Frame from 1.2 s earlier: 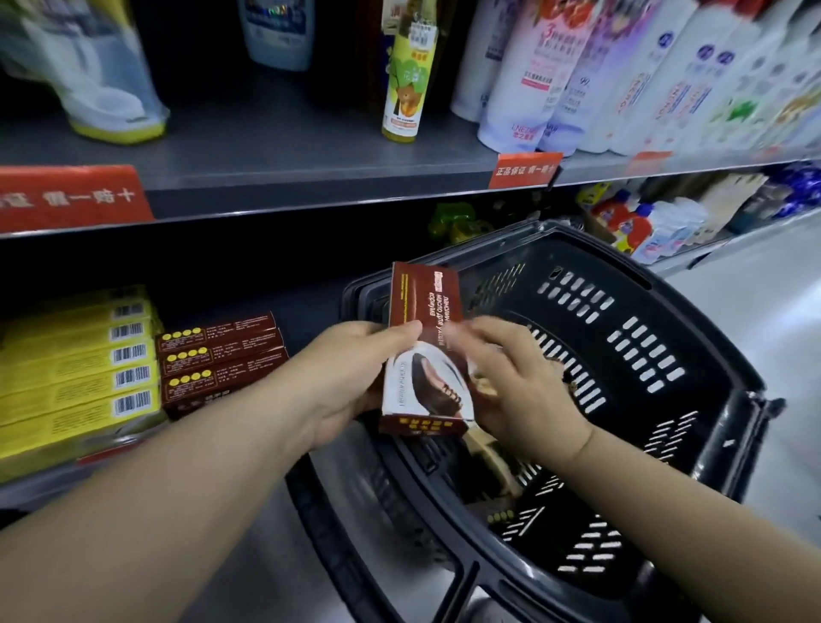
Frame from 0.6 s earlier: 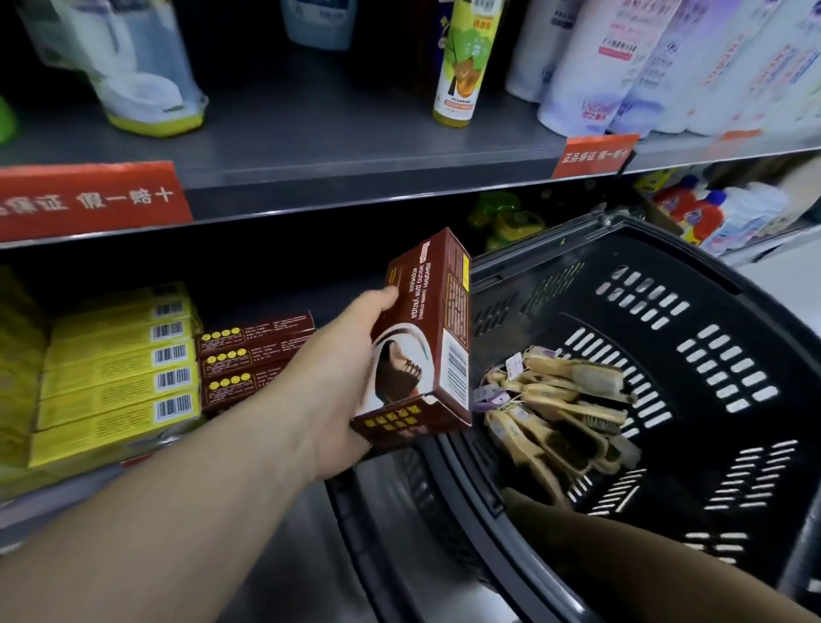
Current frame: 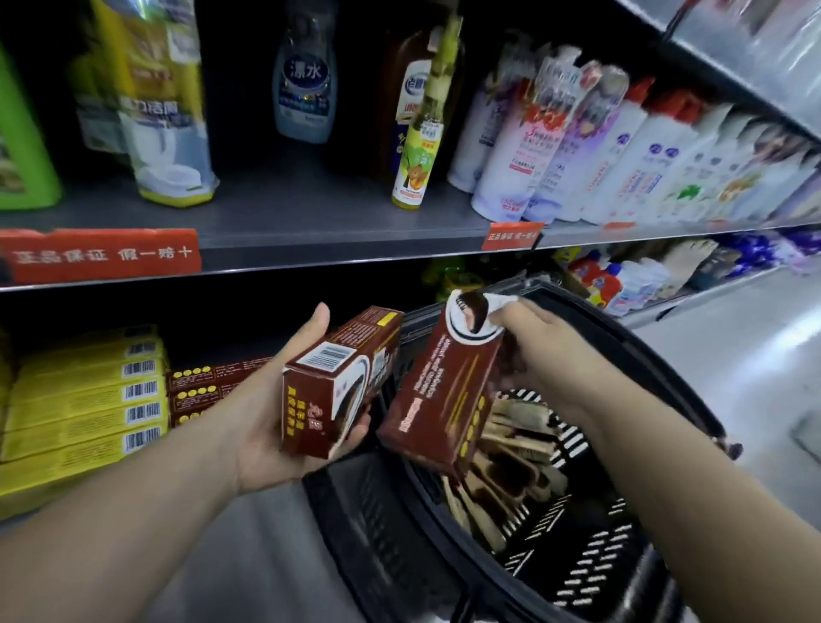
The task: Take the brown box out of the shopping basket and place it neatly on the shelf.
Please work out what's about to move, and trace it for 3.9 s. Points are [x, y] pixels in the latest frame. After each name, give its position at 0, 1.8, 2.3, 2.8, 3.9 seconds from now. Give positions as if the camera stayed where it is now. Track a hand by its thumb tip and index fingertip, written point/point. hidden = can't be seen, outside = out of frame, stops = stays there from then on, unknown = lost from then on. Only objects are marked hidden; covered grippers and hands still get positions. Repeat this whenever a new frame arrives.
brown shoe polish box: [340, 382] hidden [36, 425] [79, 409] [214, 318]
brown shoe polish box: [449, 383] [217, 434] [210, 317] [222, 343] [222, 352]
right hand: [486, 317]/[472, 320] [224, 378]/[283, 347] [235, 294]/[234, 289] [256, 341]/[237, 318] [222, 314]/[231, 290]

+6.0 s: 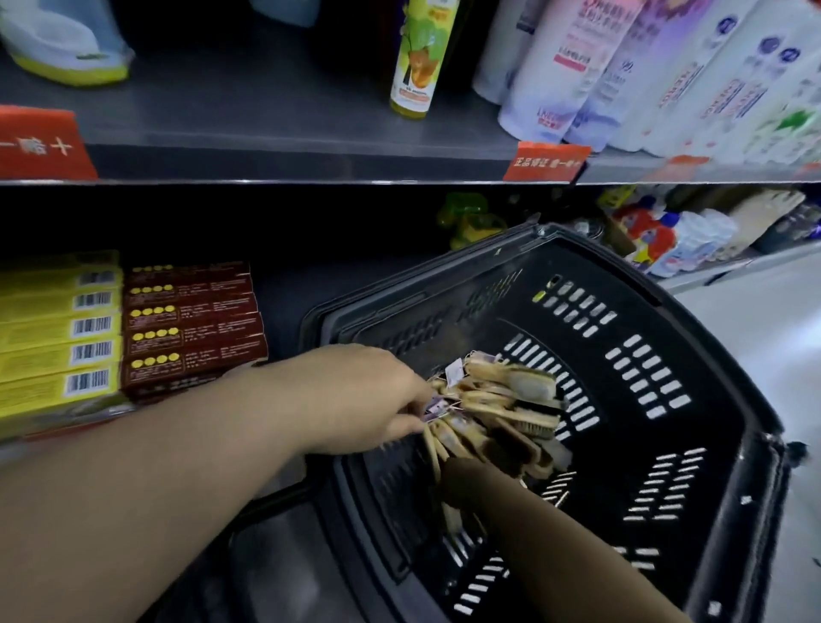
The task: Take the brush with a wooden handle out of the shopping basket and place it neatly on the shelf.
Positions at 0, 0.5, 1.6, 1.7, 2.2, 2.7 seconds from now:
wooden shoe brush: hidden [454, 419] [452, 329] [452, 339] [470, 337] [439, 322]
wooden shoe brush: hidden hidden hidden hidden [499, 398] [471, 340]
left hand: [435, 417]/[427, 417] [450, 391]/[462, 364] [453, 343]/[469, 355] [458, 335]/[474, 367] [469, 364]/[487, 369] [454, 391]/[454, 363]
right hand: [442, 495]/[441, 478] [465, 473]/[460, 430] [472, 460]/[467, 433] [480, 453]/[471, 422] [542, 405]/[513, 367] [475, 405]/[464, 349]

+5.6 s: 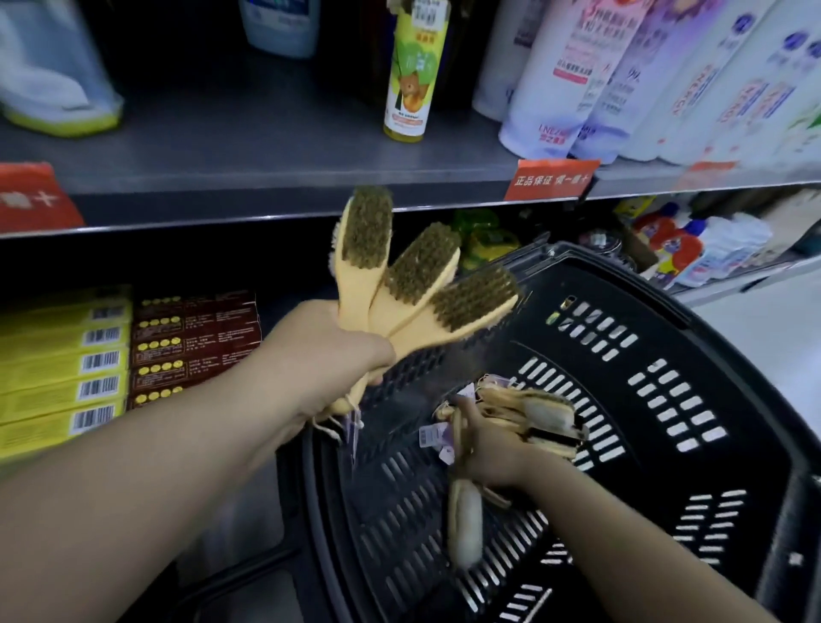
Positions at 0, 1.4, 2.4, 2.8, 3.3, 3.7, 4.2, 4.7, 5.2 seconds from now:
wooden shoe brush: [359, 276] [164, 381] [113, 331] [151, 330] [182, 329] [185, 334] [178, 319] [209, 325] [231, 334]
wooden shoe brush: [404, 293] [219, 356] [156, 332] [190, 330] [219, 335] [220, 345] [220, 331] [337, 337] [332, 335]
wooden shoe brush: [443, 321] [267, 359] [193, 337] [224, 330] [323, 326] [309, 339] stops
wooden shoe brush: [463, 495] [309, 358] [296, 347] [282, 333] [281, 341] stops
left hand: [384, 353]/[389, 355] [253, 408]/[274, 416] [152, 377]/[139, 373] [201, 363]/[194, 363] [223, 345]/[216, 352] [219, 351]/[212, 345] [220, 338]/[211, 336] [210, 323]/[230, 345] [236, 350]/[243, 335]
right hand: [449, 471]/[448, 398] [272, 421]/[221, 468] [293, 379]/[286, 379] [281, 340]/[271, 363] [322, 340]/[309, 343] [309, 364]/[315, 361] [201, 352]/[200, 363] [336, 353]/[326, 360] [340, 354]/[339, 351]

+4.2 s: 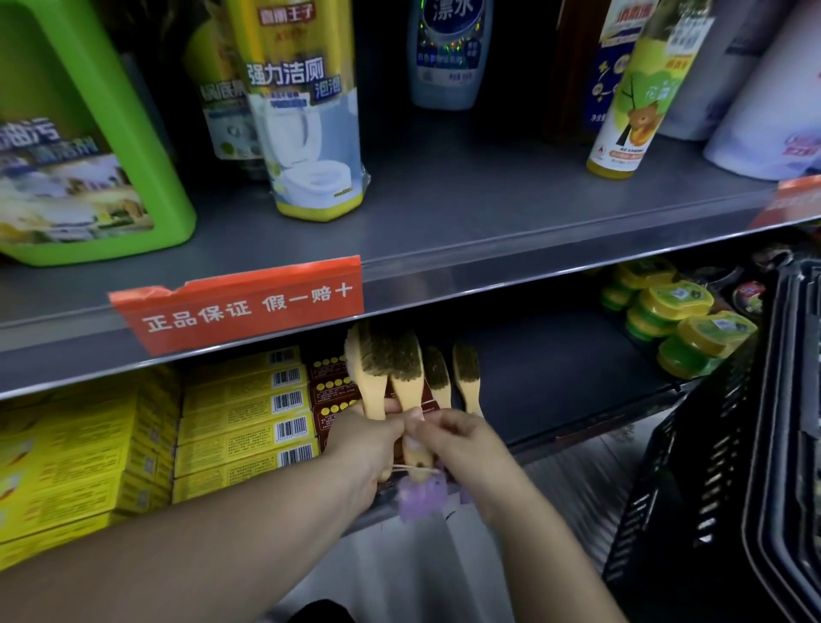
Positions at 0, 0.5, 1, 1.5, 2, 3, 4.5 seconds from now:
wooden shoe brush: [371, 385] [398, 389] [416, 397] [458, 391] [511, 387] [520, 388] [520, 388]
wooden shoe brush: [410, 396] [509, 392] [491, 387] stops
left hand: [420, 406]/[408, 404] [406, 389]/[425, 412] [430, 417]/[432, 399] [463, 418]/[464, 411] [430, 408]/[438, 406] outside outside
right hand: [406, 423]/[404, 435] [516, 411]/[502, 419] [511, 410]/[503, 405] [473, 442]/[463, 434] [521, 412]/[518, 418] outside outside

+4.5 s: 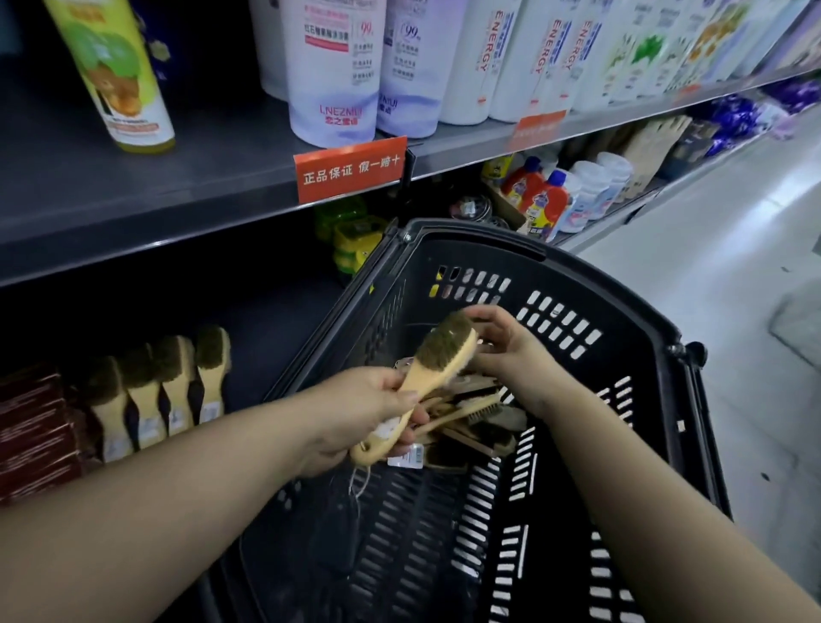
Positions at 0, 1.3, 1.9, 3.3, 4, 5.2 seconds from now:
wooden shoe brush: [418, 384] [392, 386] [381, 386] outside outside [25, 406]
flat wooden brush with black bristles: hidden [423, 390] [413, 392] [125, 409] [122, 383] [157, 376]
wooden shoe brush: hidden hidden [461, 415] [83, 419] [198, 419] [237, 360]
left hand: [418, 399]/[431, 397] [412, 450]/[404, 389] [411, 443]/[416, 423] [41, 513]/[73, 482] [39, 488]/[64, 454] [101, 412]/[102, 401]
right hand: [458, 363]/[456, 323] [450, 387]/[438, 345] [459, 408]/[464, 401] [61, 462]/[44, 444] [216, 444]/[196, 452] [255, 391]/[255, 373]

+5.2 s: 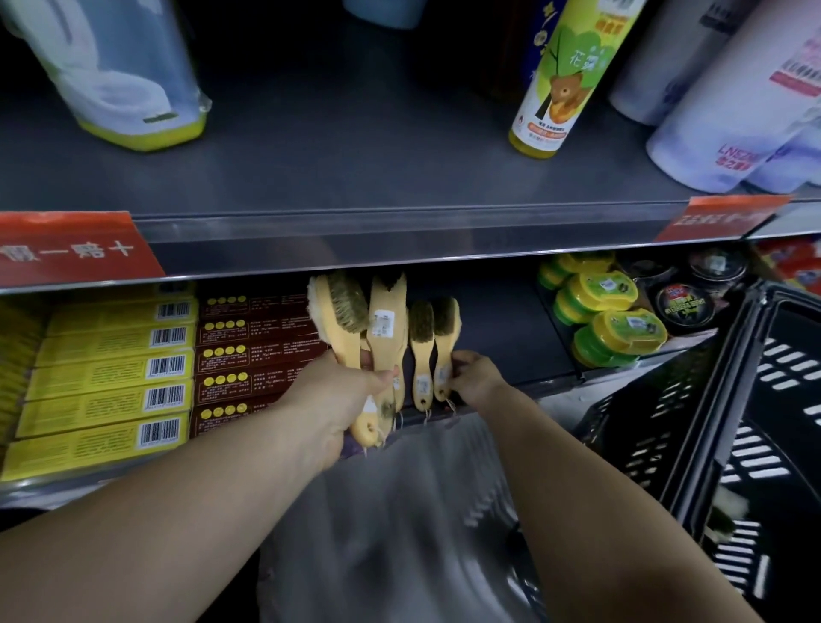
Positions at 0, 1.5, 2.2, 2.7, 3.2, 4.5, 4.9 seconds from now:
wooden shoe brush: [348, 347] [384, 346] [494, 345] [504, 351] stops
flat wooden brush with black bristles: [386, 337] [471, 341] stops
left hand: [398, 374]/[390, 360] [400, 351]/[396, 342] [419, 350]/[427, 337] [552, 385]/[570, 387] [791, 577]/[808, 528] outside [820, 547]/outside
right hand: [455, 380]/[452, 361] [436, 326]/[411, 347] [490, 371]/[482, 377] [569, 335]/[544, 327] [755, 492]/[757, 487] outside [688, 508]/[714, 468]

